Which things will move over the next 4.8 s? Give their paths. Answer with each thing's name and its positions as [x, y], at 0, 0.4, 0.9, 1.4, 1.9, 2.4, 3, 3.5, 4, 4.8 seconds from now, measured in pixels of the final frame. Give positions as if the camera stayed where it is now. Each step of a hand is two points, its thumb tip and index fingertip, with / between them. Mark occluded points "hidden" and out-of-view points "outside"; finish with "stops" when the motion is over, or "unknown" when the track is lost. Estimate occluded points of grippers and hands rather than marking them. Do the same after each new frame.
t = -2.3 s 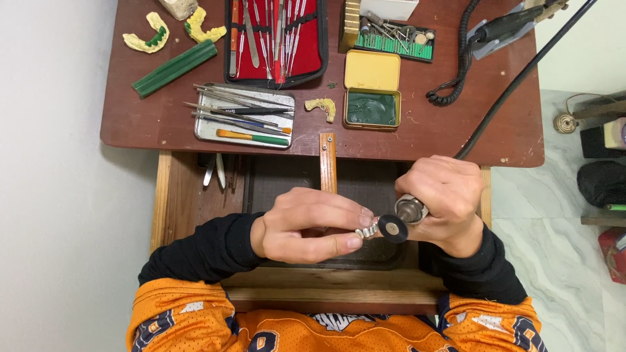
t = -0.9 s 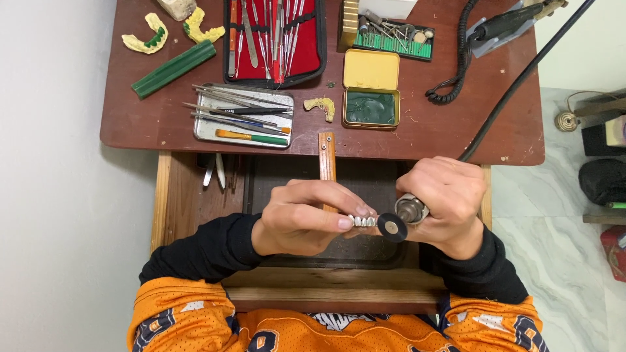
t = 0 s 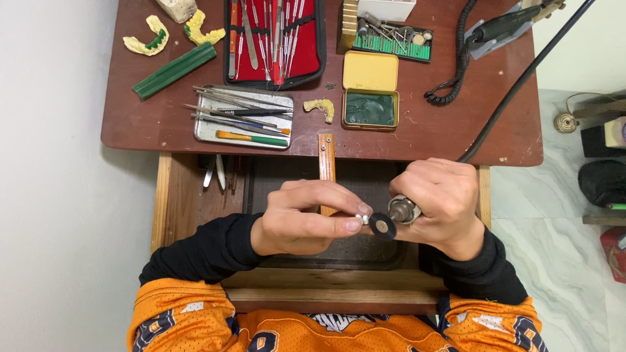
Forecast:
silver dental grill: [362, 219] [362, 216] [357, 191] [369, 187] [369, 197] [363, 207] [364, 213] [374, 147] [374, 147] [411, 134]
rotary handpiece with black disc: [403, 208] [405, 205] [425, 203] [438, 198] [432, 200] [408, 200] [403, 197] [430, 183] [523, 172] [477, 177]
left hand: [352, 222]/[359, 234] [351, 215]/[360, 229] [352, 199]/[337, 191] [362, 189]/[364, 178] [362, 202]/[363, 176] [367, 219]/[360, 202] [366, 221]/[359, 214] [346, 180]/[337, 181] [397, 138]/[399, 142] [398, 146]/[409, 107]
right hand: [366, 200]/[395, 201] [368, 196]/[398, 199] [372, 191]/[417, 196] [385, 174]/[425, 195] [379, 196]/[417, 199] [376, 191]/[396, 195] [372, 190]/[396, 193] [376, 173]/[425, 181] [465, 136]/[492, 165] [428, 146]/[461, 170]

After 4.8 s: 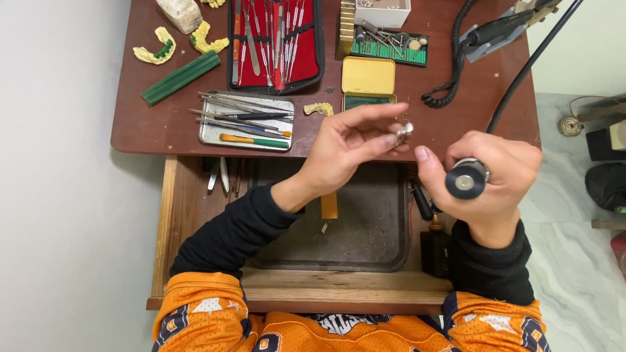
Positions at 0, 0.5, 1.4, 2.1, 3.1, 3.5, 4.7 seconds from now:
silver dental grill: [404, 132] [375, 170] [364, 176] [361, 177] [371, 195] [362, 185] [369, 193]
rotary handpiece with black disc: [469, 173] [435, 185] [438, 195] [423, 194] [404, 178] [402, 183] [409, 183]
left hand: [393, 144]/[402, 107] [373, 192]/[384, 150] [358, 184]/[359, 164] [353, 184]/[354, 171] [372, 198]/[363, 190] [367, 188]/[357, 180] [366, 192]/[360, 180]
right hand: [421, 144]/[454, 167] [373, 215]/[429, 181] [373, 181]/[427, 187] [363, 196]/[414, 183] [366, 178]/[396, 176] [367, 177]/[398, 180] [361, 179]/[400, 183]

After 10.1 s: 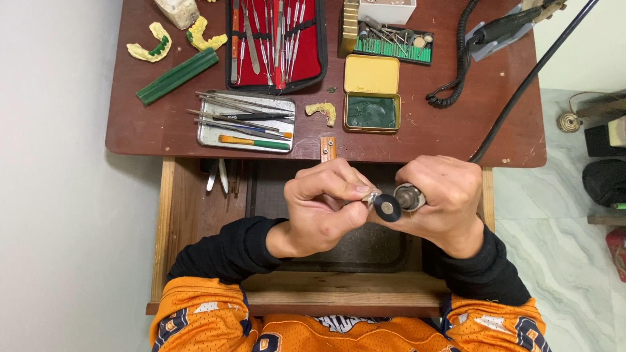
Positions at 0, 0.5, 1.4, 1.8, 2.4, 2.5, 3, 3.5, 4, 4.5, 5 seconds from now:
silver dental grill: [371, 198] [370, 198] [368, 197] [370, 202] [370, 198] [368, 197] [370, 199] [373, 201] [372, 202] [371, 186] [379, 208]
rotary handpiece with black disc: [409, 197] [413, 193] [412, 191] [415, 190] [413, 194] [409, 197] [412, 197] [420, 196] [424, 190] [442, 195] [433, 206]
left hand: [372, 201]/[367, 196] [371, 200]/[365, 195] [368, 201]/[361, 203] [368, 204]/[362, 205] [365, 196]/[361, 197] [365, 197]/[361, 198] [363, 198]/[361, 198] [365, 200]/[360, 197] [368, 203]/[363, 196] [366, 188]/[361, 174] [372, 202]/[371, 191]
right hand: [373, 192]/[402, 193] [373, 187]/[408, 190] [374, 184]/[407, 189] [377, 183]/[409, 188] [376, 185]/[406, 190] [376, 188]/[401, 193] [374, 190]/[405, 194] [379, 185]/[410, 195] [386, 178]/[417, 188] [381, 187]/[438, 191] [369, 214]/[422, 202]

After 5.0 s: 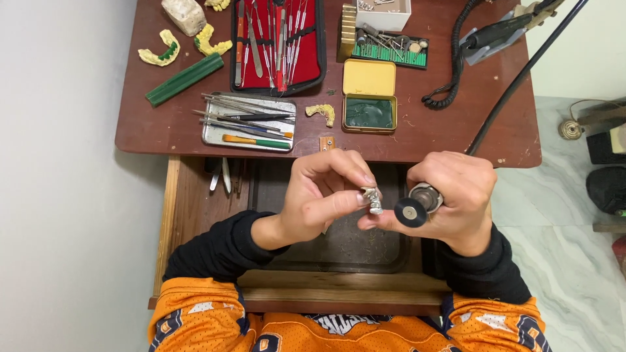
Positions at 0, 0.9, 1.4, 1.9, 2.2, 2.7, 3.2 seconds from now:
silver dental grill: [373, 199] [375, 199] [375, 180] [348, 158] [327, 175] [331, 176] hidden
rotary handpiece with black disc: [425, 198] [435, 212] [433, 206] [445, 198] [427, 198] [413, 195] [381, 165]
left hand: [366, 194]/[366, 183] [369, 193]/[375, 198] [378, 198]/[369, 150] [351, 168]/[361, 145] [323, 183]/[340, 158] [317, 178]/[332, 154] [362, 197]/[356, 137]
right hand: [364, 206]/[415, 194] [382, 182]/[395, 175] [382, 175]/[397, 171] [395, 167]/[412, 171] [382, 173]/[399, 177] [376, 183]/[394, 180] [378, 172]/[393, 159]

